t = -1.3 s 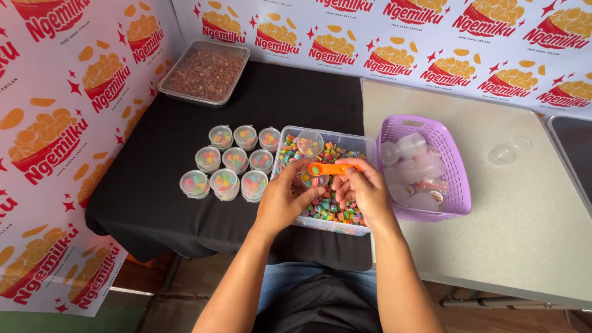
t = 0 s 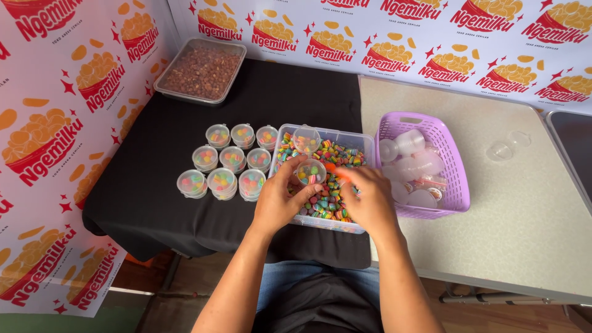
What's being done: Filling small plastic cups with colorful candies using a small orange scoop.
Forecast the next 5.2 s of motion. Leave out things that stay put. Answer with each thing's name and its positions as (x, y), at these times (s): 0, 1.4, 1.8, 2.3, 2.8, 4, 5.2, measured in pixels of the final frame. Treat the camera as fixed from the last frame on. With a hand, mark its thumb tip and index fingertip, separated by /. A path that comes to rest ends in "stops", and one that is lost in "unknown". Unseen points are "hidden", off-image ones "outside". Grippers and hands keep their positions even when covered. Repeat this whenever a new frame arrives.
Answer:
clear lidded cup of candies: (311, 173) (330, 190) (332, 193) (333, 211) (341, 212) (305, 184) (257, 154)
left hand: (319, 190)/(306, 158) (329, 200)/(328, 176) (329, 201)/(328, 179) (330, 213)/(337, 198) (335, 224)/(331, 199) (312, 201)/(301, 184) (245, 161)/(255, 155)
right hand: (345, 181)/(334, 171) (332, 198)/(339, 178) (331, 197)/(339, 178) (336, 212)/(345, 199) (345, 223)/(361, 205) (329, 213)/(351, 180) (337, 202)/(340, 181)

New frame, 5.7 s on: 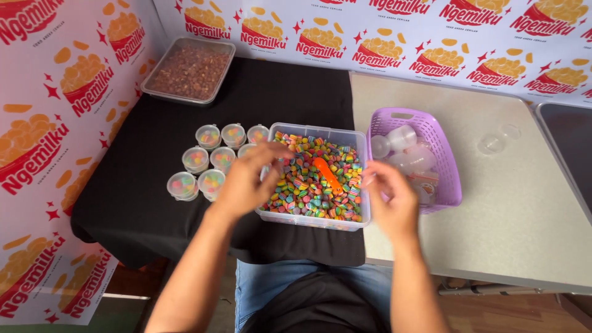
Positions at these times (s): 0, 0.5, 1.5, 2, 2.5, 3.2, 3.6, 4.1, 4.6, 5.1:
small orange scoop: (327, 174) (327, 174) (327, 174) (327, 174) (327, 174) (327, 174) (323, 173) (328, 174) (297, 188) (303, 165)
clear cup with open hinged lid: hidden hidden (388, 144) (333, 161) (295, 158) (287, 156) (293, 161) (285, 156) (272, 153) (270, 155)
left hand: (280, 165)/(295, 157) (319, 183)/(327, 177) (318, 184)/(325, 177) (319, 180)/(315, 149) (304, 171)/(288, 136) (294, 168)/(279, 141) (307, 173)/(287, 151) (299, 168)/(278, 147) (283, 162)/(259, 144) (280, 162)/(257, 146)
right hand: (369, 177)/(368, 165) (380, 152)/(387, 133) (385, 157)/(395, 137) (344, 175)/(327, 145) (335, 162)/(326, 128) (373, 180)/(370, 174) (333, 189)/(332, 177) (334, 190)/(329, 180) (302, 191)/(298, 187) (314, 166)/(309, 162)

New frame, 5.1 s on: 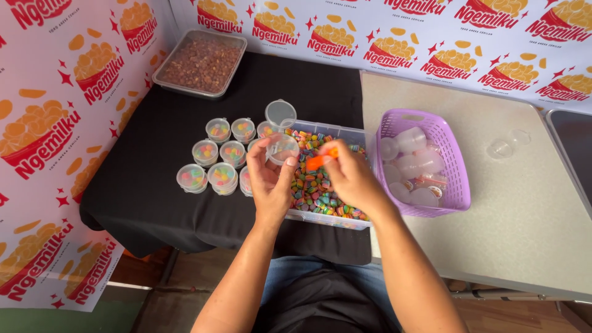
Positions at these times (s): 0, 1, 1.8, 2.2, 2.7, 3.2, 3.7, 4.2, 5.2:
small orange scoop: (321, 160) (301, 141) (307, 149) (341, 142) (333, 138) (319, 143) (316, 148) (311, 151) (307, 167)
right hand: (325, 163)/(321, 159) (300, 157)/(297, 146) (311, 145)/(312, 139) (344, 139)/(345, 136) (344, 127)/(342, 134) (330, 130)/(324, 137) (324, 134)/(320, 146) (316, 139)/(310, 149) (319, 152)/(311, 158)

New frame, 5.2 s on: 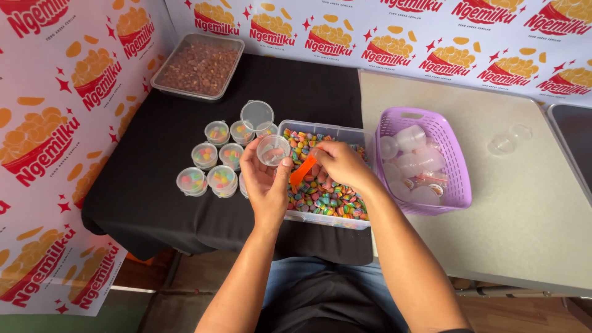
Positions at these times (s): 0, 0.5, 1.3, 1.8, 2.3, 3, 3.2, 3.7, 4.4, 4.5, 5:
small orange scoop: (303, 170) (312, 171) (339, 168) (336, 169) (338, 170) (366, 162) (374, 165) (376, 180) (366, 189) (366, 189) (366, 195)
clear cup with open hinged lid: (273, 151) (278, 150) (315, 170) (317, 172) (318, 172) (314, 165) (305, 159) (298, 157) stops
left hand: (290, 159)/(258, 141) (295, 160)/(264, 140) (330, 191)/(313, 156) (332, 192)/(317, 157) (333, 190)/(318, 157) (328, 185)/(310, 154) (321, 175)/(298, 144) (313, 173)/(288, 142) (307, 170)/(283, 140) (307, 170)/(284, 141) (311, 174)/(286, 143)
right hand: (317, 153)/(309, 160) (323, 158)/(317, 162) (365, 163)/(355, 160) (357, 167)/(350, 159) (353, 170)/(348, 161) (384, 171)/(382, 159) (389, 172)/(389, 163) (383, 182)/(380, 175) (371, 191)/(366, 190) (369, 189)/(367, 191) (371, 183)/(371, 188)

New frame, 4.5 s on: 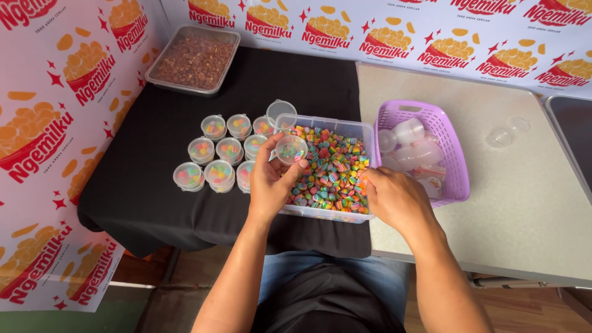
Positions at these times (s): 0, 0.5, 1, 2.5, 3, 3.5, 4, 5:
small orange scoop: (364, 182) (365, 188) (365, 193) (353, 187) (348, 186) (354, 161) (338, 162) (333, 168)
clear cup with open hinged lid: (291, 150) (293, 149) (293, 150) (302, 155) (307, 158) (310, 160) (315, 166) (315, 169)
left hand: (305, 163)/(282, 134) (309, 167)/(283, 136) (309, 163)/(282, 131) (317, 171)/(294, 137) (318, 176)/(298, 141) (320, 179)/(302, 146) (324, 187)/(310, 153) (326, 189)/(314, 154)
right hand: (368, 182)/(366, 184) (370, 176)/(370, 181) (373, 179)/(370, 187) (369, 180)/(358, 180) (360, 183)/(352, 181) (377, 161)/(367, 156) (356, 164)/(347, 157) (348, 169)/(340, 161)

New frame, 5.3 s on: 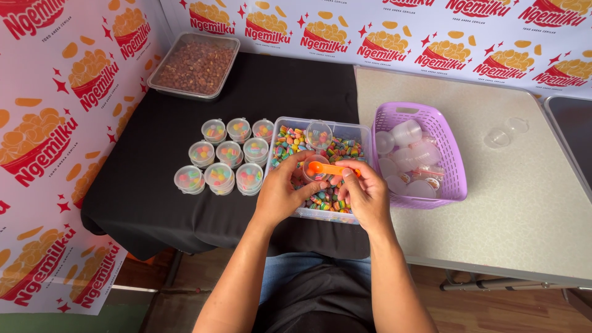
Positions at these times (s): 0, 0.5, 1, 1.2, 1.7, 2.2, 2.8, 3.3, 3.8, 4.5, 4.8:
small orange scoop: (331, 169) (338, 167) (374, 178) (369, 181) (360, 182) (362, 180) (365, 179) hidden hidden (362, 190) (361, 188)
right hand: (345, 171)/(337, 163) (356, 169)/(348, 161) (382, 178)/(382, 172) (379, 179)/(376, 174) (364, 181)/(363, 183) (364, 175)/(364, 183) (375, 166)/(370, 174) (360, 182)/(362, 187) (364, 177)/(363, 186) (371, 188)/(364, 184) (370, 188)/(361, 183)

